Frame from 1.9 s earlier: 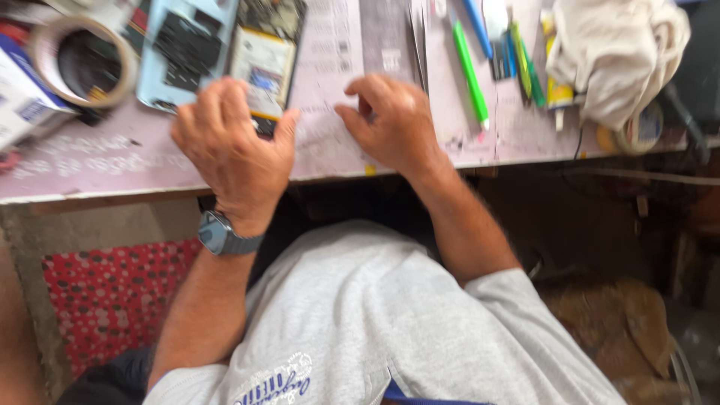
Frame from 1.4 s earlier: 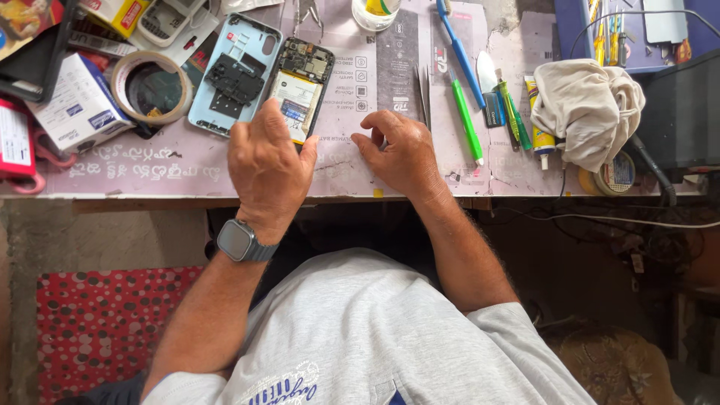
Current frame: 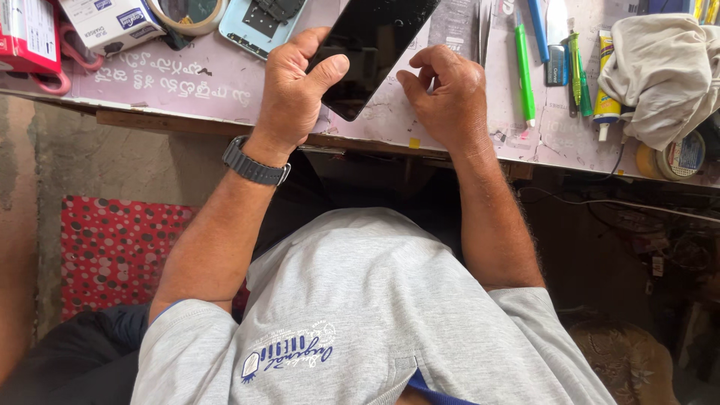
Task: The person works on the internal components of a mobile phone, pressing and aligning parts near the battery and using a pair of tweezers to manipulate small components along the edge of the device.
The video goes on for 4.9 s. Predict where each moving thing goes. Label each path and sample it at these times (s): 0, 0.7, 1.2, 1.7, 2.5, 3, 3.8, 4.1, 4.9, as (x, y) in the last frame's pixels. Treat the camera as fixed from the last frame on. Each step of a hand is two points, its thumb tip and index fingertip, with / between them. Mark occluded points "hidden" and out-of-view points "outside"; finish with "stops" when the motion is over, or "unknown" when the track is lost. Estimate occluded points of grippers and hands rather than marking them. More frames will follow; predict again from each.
opened smartphone with exposed battery: (375, 47) (350, 53) (349, 57) (352, 58) (386, 53) (405, 49) (383, 78) (372, 84) (371, 88)
left hand: (345, 62)/(353, 37) (332, 59)/(336, 29) (337, 61)/(338, 30) (335, 65)/(337, 39) (360, 83)/(361, 49) (390, 118)/(382, 66) (379, 51)/(385, 38) (368, 62)/(372, 45) (360, 72)/(376, 47)
right hand: (402, 74)/(415, 68) (478, 45)/(483, 52) (452, 58)/(453, 44) (429, 47)/(431, 47) (402, 80)/(404, 35) (419, 73)/(408, 61) (403, 74)/(391, 71) (416, 85)/(419, 78) (450, 69)/(450, 58)

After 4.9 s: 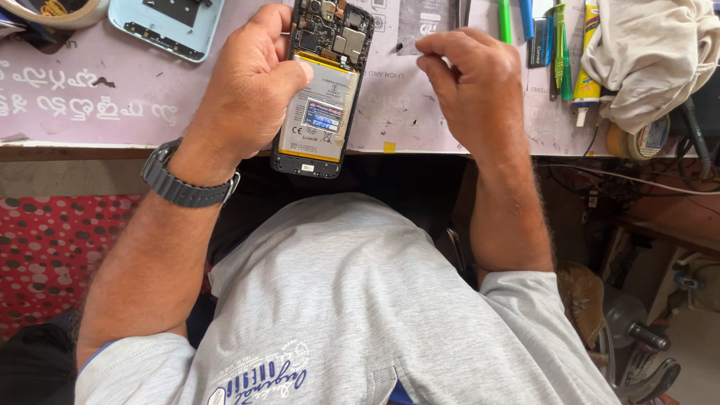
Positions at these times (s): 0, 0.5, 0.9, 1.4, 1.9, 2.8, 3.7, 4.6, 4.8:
opened smartphone with exposed battery: (323, 90) (323, 89) (322, 94) (322, 95) (320, 97) (317, 102) stops
tiny black phone component: (399, 46) (393, 42) (386, 44) (372, 55) hidden hidden hidden hidden hidden
left hand: (306, 68)/(324, 33) (307, 72)/(326, 35) (310, 77)/(326, 43) (309, 78)/(323, 50) (310, 71)/(319, 52) stops
right hand: (422, 57)/(422, 43) (398, 44)/(399, 36) (395, 51)/(399, 44) (392, 55)/(394, 46) (331, 31)/(336, 27) (314, 40)/(319, 30) (318, 51)/(323, 34) (314, 61)/(320, 39) (321, 55)/(324, 34)

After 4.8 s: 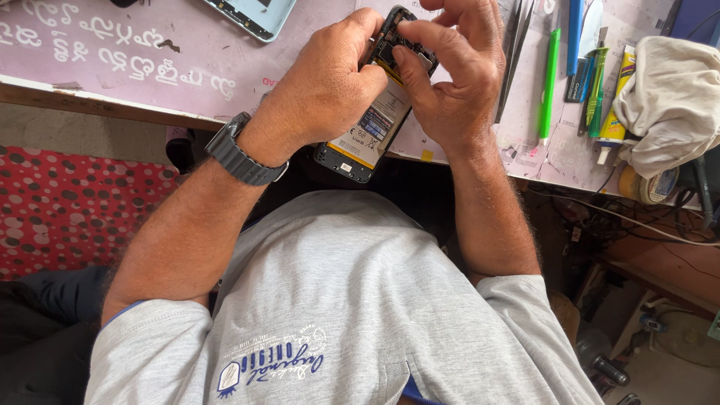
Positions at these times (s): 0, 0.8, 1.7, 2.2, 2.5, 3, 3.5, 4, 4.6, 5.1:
opened smartphone with exposed battery: (376, 97) (380, 90) (382, 91) (391, 89) (388, 87) (372, 89) (376, 94) (377, 94) (384, 88) (382, 87)
left hand: (378, 65)/(387, 47) (389, 18)/(387, 55) (382, 21)/(385, 56) (398, 28)/(392, 44) (396, 24)/(400, 42) (375, 31)/(359, 57) (375, 35)/(360, 65) (365, 52)/(389, 51) (363, 48)/(389, 32) (366, 46)/(393, 29)
right hand: (393, 50)/(404, 30) (428, 39)/(437, 2) (428, 45)/(431, 12) (433, 38)/(434, 7) (429, 35)/(427, 4) (416, 37)/(418, 9) (426, 42)/(427, 12) (433, 41)/(430, 14) (460, 50)/(433, 8) (449, 42)/(436, 9)

